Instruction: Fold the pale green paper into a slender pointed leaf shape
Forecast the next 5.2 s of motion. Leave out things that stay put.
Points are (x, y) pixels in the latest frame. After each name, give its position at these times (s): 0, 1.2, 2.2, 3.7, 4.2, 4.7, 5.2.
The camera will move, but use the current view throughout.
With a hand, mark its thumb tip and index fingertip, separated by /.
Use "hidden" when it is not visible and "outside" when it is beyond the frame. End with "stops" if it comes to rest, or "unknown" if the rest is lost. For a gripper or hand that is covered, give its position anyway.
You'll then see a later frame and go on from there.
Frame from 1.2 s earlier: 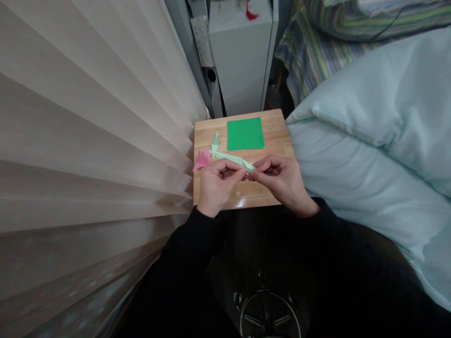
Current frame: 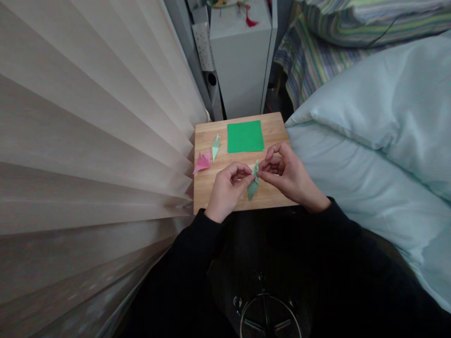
pale green folded paper: (254, 182) (259, 190) stops
right hand: (255, 175)/(268, 162) (249, 178)/(254, 182) (249, 179)/(254, 182) (249, 181)/(253, 181) (249, 181)/(256, 182) (249, 183)/(255, 185) (249, 179)/(257, 182)

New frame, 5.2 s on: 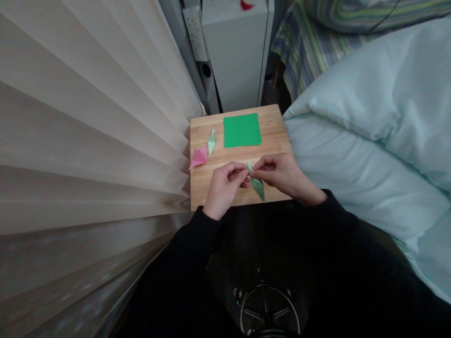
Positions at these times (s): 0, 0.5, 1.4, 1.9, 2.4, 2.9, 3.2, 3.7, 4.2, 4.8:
pale green folded paper: (257, 185) (254, 191) (256, 198) (259, 196) (266, 193) (264, 192) (261, 191) (253, 198) (254, 199) (258, 195)
left hand: (252, 170)/(249, 172) (253, 170)/(249, 175) (254, 176)/(250, 178) (258, 177)/(250, 178) (255, 174)/(250, 176) (253, 172)/(249, 176) (254, 174)/(250, 176) (252, 177)/(250, 179) (255, 180)/(252, 181) (260, 175)/(252, 178)
right hand: (246, 174)/(254, 176) (245, 175)/(253, 177) (248, 180)/(254, 177) (247, 179)/(254, 178) (246, 177)/(254, 176) (250, 180)/(254, 181) (247, 177)/(255, 178) (249, 183)/(255, 181) (248, 185)/(258, 184) (253, 182)/(257, 182)

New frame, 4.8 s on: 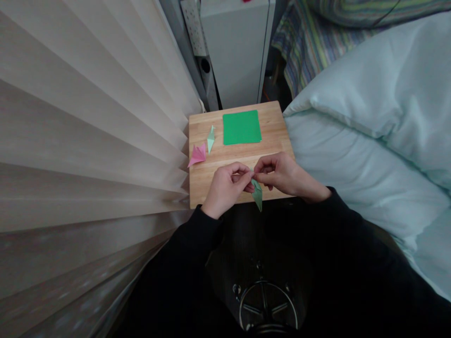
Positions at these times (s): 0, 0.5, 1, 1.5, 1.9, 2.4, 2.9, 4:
pale green folded paper: (257, 192) (257, 192) (257, 193) (254, 190) (256, 191) (256, 191) (254, 187) (246, 167)
left hand: (260, 173)/(252, 176) (256, 173)/(251, 175) (252, 172)/(251, 176) (248, 169)/(248, 173) (246, 166)/(246, 174) (252, 172)/(245, 173) (253, 168)/(247, 169) (245, 160)/(239, 164)
right hand: (253, 180)/(256, 179) (253, 180)/(255, 181) (252, 180)/(254, 182) (246, 179)/(249, 180) (248, 178)/(251, 182) (245, 175)/(252, 179) (246, 173)/(250, 172) (246, 170)/(248, 172)

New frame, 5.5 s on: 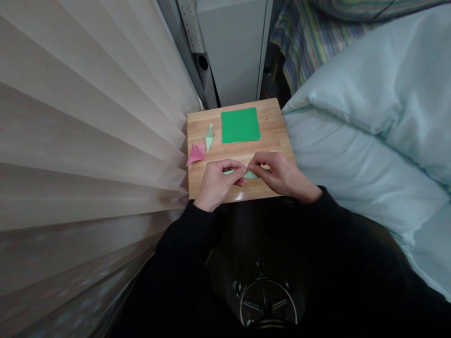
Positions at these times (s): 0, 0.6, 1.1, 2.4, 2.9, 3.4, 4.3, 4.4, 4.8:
pale green folded paper: (248, 175) (241, 163) (243, 165) (245, 174) (247, 177) (244, 181) (248, 183) stops
left hand: (252, 169)/(246, 171) (240, 156)/(235, 155) (248, 166)/(244, 164) (252, 180)/(244, 168) (251, 171)/(247, 172) (249, 166)/(244, 172) (251, 164)/(240, 171) (252, 164)/(238, 172) (247, 161)/(239, 170)
right hand: (248, 167)/(251, 176) (244, 165)/(245, 172) (242, 164)/(247, 168) (244, 175)/(250, 176) (246, 178)/(254, 176) (241, 171)/(251, 179) (246, 174)/(248, 181) (242, 173)/(246, 180) (239, 172)/(245, 179)

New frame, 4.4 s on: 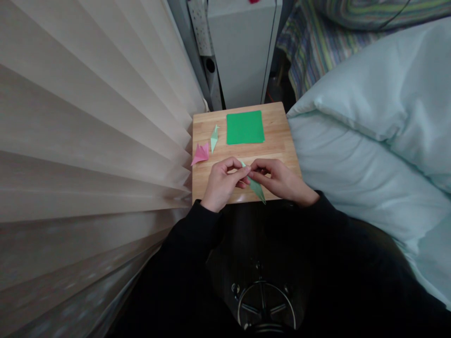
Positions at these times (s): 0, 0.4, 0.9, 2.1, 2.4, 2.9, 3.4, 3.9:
left hand: (257, 166)/(243, 173) (253, 163)/(244, 171) (249, 161)/(241, 170) (249, 164)/(242, 160) (251, 165)/(244, 165) (250, 169)/(242, 173) (247, 162)/(240, 172) (245, 161)/(240, 163)

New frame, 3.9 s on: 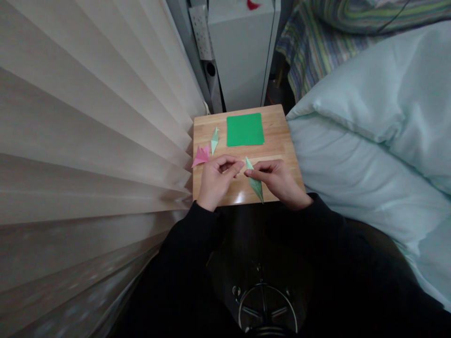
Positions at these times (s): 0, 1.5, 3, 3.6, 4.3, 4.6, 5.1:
pale green folded paper: (254, 181) (247, 185) (238, 202) (236, 205) (235, 209) (237, 207) (245, 206)
left hand: (245, 163)/(240, 165) (251, 167)/(247, 169) (256, 184)/(252, 190) (256, 192)/(254, 192) (257, 194)/(253, 195) (258, 191)/(252, 192) (257, 188)/(253, 194)
right hand: (242, 172)/(250, 180) (244, 171)/(248, 176) (250, 184)/(255, 183) (251, 187)/(255, 187) (251, 190)/(254, 190) (252, 188)/(258, 188) (253, 185)/(258, 184)

